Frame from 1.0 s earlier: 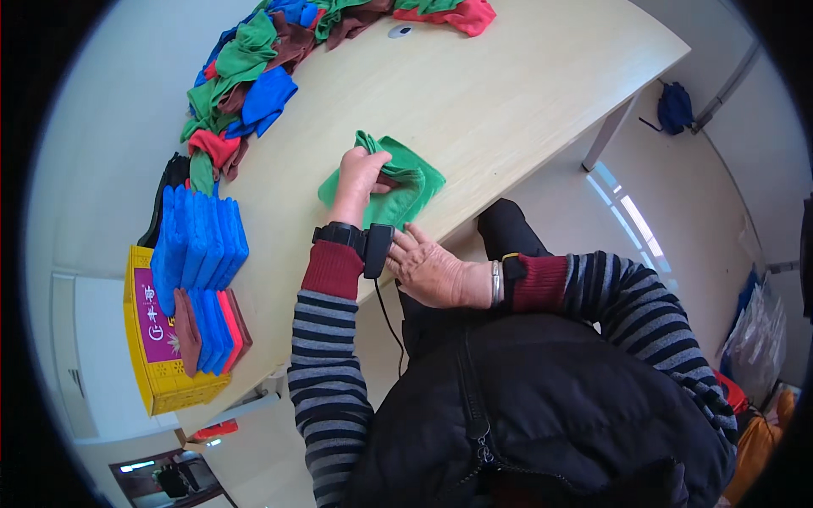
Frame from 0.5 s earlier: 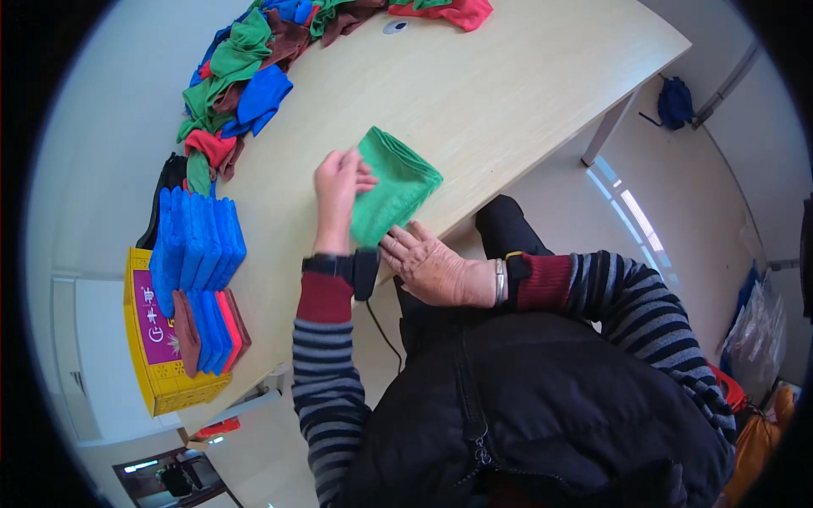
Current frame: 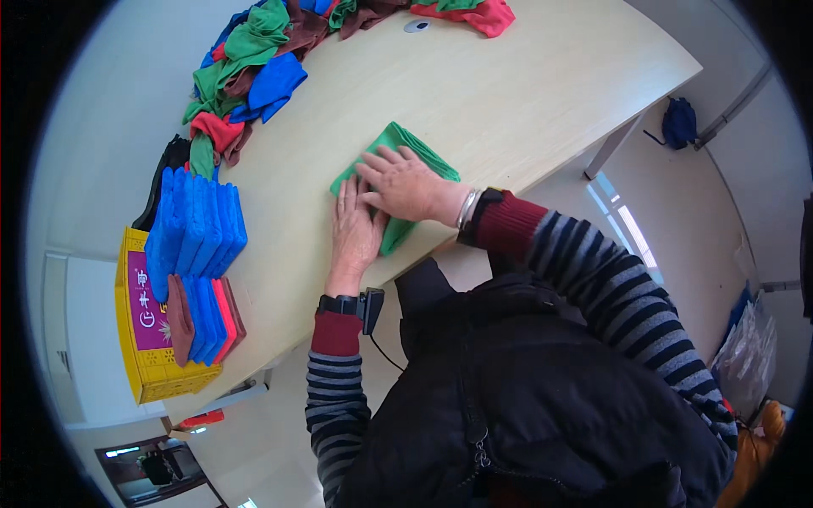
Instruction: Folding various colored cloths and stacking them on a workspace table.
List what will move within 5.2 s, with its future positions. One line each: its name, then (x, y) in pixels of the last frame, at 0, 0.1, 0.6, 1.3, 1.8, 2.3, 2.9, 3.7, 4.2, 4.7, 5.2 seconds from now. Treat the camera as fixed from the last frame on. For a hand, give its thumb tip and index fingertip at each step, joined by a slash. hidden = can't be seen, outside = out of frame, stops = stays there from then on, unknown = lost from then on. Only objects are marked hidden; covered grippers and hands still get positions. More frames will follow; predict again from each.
green cloth: (394, 185) (394, 187) (391, 189) (395, 189) (394, 187) (391, 190) (395, 194) (397, 200) stops
right hand: (370, 199)/(364, 169) (377, 190)/(371, 159) (392, 170)/(388, 140) (414, 160)/(411, 136) (391, 198)/(387, 165) (392, 183)/(387, 154) (390, 167)/(389, 139) (402, 205)/(396, 170) (427, 182)/(424, 145) (403, 194)/(396, 162) (392, 209)/(382, 177)

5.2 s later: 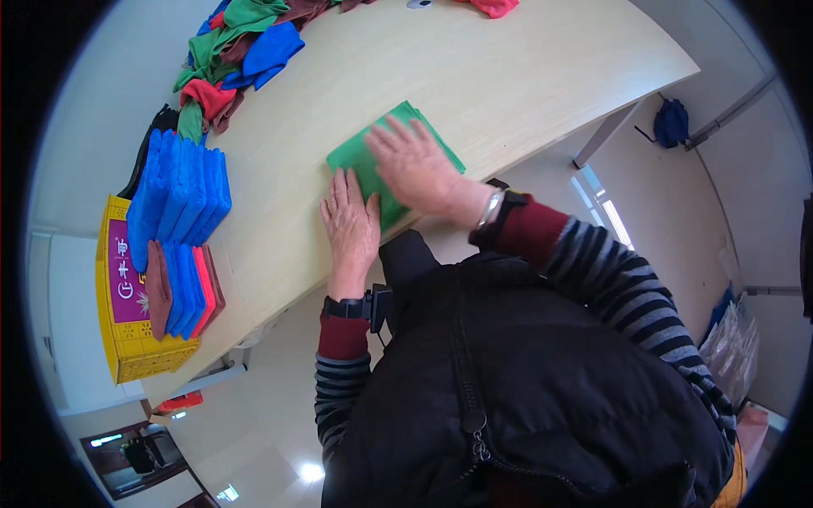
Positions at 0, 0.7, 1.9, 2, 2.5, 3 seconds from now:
green cloth: (394, 166) (394, 167) (351, 254) (352, 263) (146, 296) (148, 273)
left hand: (376, 196)/(349, 172) (371, 177)/(346, 152) (335, 283)/(347, 267) (332, 288)/(340, 271) (126, 317)/(132, 303) (148, 301)/(148, 291)
right hand: (387, 170)/(379, 137) (400, 148)/(393, 115) (353, 231)/(331, 205) (352, 236)/(329, 211) (399, 198)/(383, 172) unknown

